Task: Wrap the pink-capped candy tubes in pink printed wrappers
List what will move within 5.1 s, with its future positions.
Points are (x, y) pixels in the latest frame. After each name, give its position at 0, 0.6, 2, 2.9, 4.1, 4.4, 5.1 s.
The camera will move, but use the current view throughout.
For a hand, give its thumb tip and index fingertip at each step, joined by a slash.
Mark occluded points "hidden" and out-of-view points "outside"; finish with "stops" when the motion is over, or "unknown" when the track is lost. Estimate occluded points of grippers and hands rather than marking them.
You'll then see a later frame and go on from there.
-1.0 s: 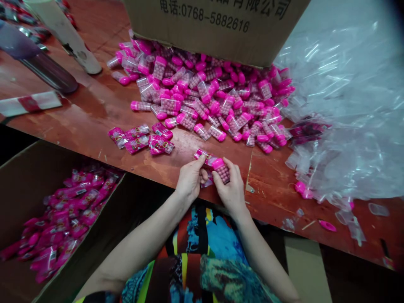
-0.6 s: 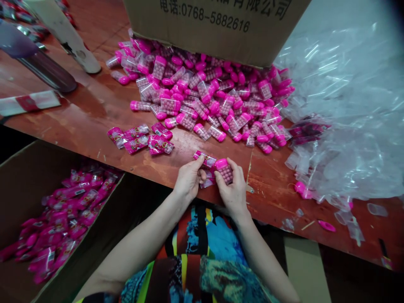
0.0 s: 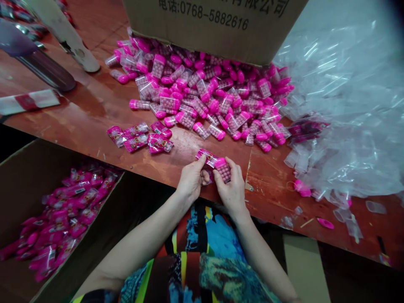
pink-capped candy tube: (223, 170) (219, 170) (214, 167) (213, 167) (177, 136) (172, 134) (172, 134)
pink printed wrapper: (207, 157) (207, 153) (206, 154) (208, 163) (177, 136) (171, 134) (171, 134)
pink printed wrapper: hidden hidden hidden hidden (204, 167) (204, 167) (211, 162)
left hand: (207, 153)/(208, 166) (219, 161)/(215, 173) (216, 159)/(214, 172) (221, 173)/(215, 192) (195, 154)/(196, 151) (184, 151)/(185, 146) (210, 168)/(207, 158)
right hand: (216, 171)/(224, 158) (224, 173)/(219, 163) (215, 174)/(220, 161) (218, 176)/(218, 162) (211, 163)/(210, 165) (215, 163)/(210, 161) (216, 164)/(217, 154)

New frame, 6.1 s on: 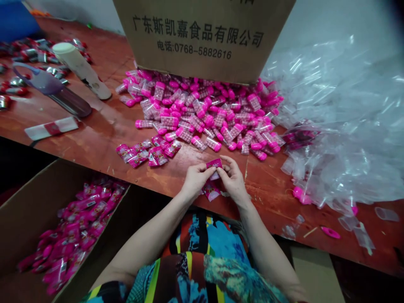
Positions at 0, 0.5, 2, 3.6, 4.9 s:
pink-capped candy tube: (199, 143) (199, 143) (228, 171) (217, 176) (170, 151)
pink printed wrapper: (214, 164) (203, 161) (208, 161) (207, 162) (170, 151)
left hand: (217, 169)/(216, 171) (209, 162)/(206, 170) (206, 162)/(206, 164) (218, 166)/(210, 179) (154, 149)/(168, 159)
right hand: (217, 169)/(218, 158) (209, 164)/(203, 156) (223, 173)/(227, 163) (216, 182)/(220, 165) (218, 148)/(214, 143)

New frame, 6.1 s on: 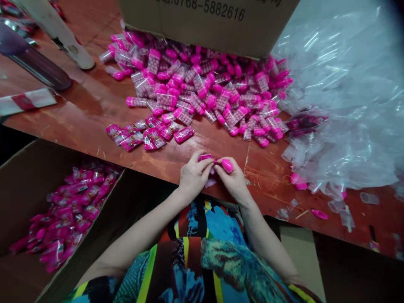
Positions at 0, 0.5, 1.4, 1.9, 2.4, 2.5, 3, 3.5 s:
pink printed wrapper: (206, 158) (209, 158) (210, 158) (212, 159) (213, 158) (213, 158) (215, 158) (211, 158)
left hand: (210, 164)/(215, 159) (216, 161)/(211, 171) (208, 151)/(205, 162) (212, 153)/(212, 166) (215, 155)/(212, 168) (212, 154)/(209, 166) (211, 154)/(212, 168) (224, 165)/(222, 178)
right hand: (216, 166)/(218, 163) (216, 164)/(221, 156) (224, 165)/(223, 162) (222, 166)/(221, 155) (225, 163)/(225, 155) (227, 164)/(226, 155) (223, 168)/(224, 157) (222, 170)/(223, 157)

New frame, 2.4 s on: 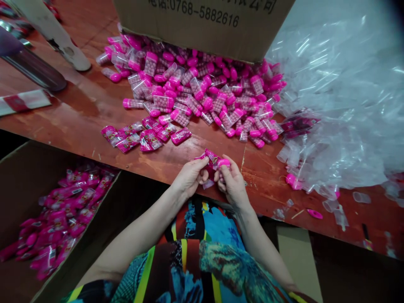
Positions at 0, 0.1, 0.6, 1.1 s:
left hand: (212, 156)/(209, 168) (209, 155)/(206, 167) (208, 155)/(209, 169) (221, 166)/(219, 179)

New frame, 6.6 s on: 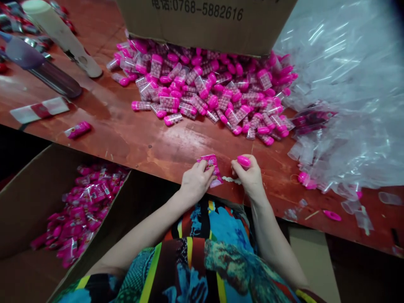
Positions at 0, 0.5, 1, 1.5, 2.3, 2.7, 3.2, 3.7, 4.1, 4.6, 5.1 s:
pink-capped candy tube: (244, 163) (227, 166) (232, 162) (249, 162) (247, 160) (238, 156) (235, 155) (223, 164) (222, 168) (221, 166) (220, 164)
pink printed wrapper: (210, 163) (215, 160) (217, 160) (221, 159) (219, 155) (214, 154) (215, 158) (211, 157) (214, 157) (212, 153) (213, 152)
left hand: (215, 175)/(214, 171) (212, 165)/(213, 156) (212, 170)/(213, 167) (221, 159)/(220, 169) (224, 155)/(216, 170) (220, 156)/(210, 171) (216, 154)/(209, 164) (208, 147)/(204, 159) (214, 149)/(214, 165) (222, 158)/(221, 170) (224, 160)/(222, 170)
right hand: (233, 160)/(240, 159) (219, 165)/(222, 164) (227, 162)/(227, 152) (232, 159)/(236, 153) (232, 157)/(236, 152) (226, 154)/(228, 149) (224, 156)/(231, 148) (220, 164)/(221, 161) (222, 165)/(217, 157) (221, 172)/(224, 153) unknown

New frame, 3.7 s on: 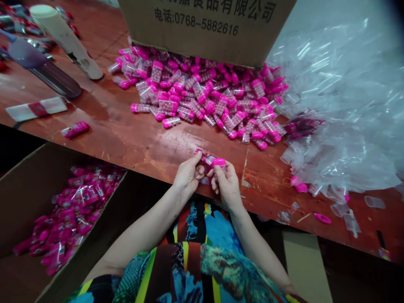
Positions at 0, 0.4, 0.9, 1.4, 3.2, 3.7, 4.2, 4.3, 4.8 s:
pink-capped candy tube: (218, 166) (217, 170) (217, 168) (216, 166) (211, 168) stops
left hand: (204, 150)/(201, 161) (210, 151)/(210, 167) (217, 160)/(216, 171) (220, 162)/(217, 172) (208, 157)/(203, 173) (209, 157)/(205, 175) (214, 163)/(209, 177) stops
right hand: (216, 166)/(217, 164) (217, 167)/(213, 160) (216, 174)/(220, 156) unknown

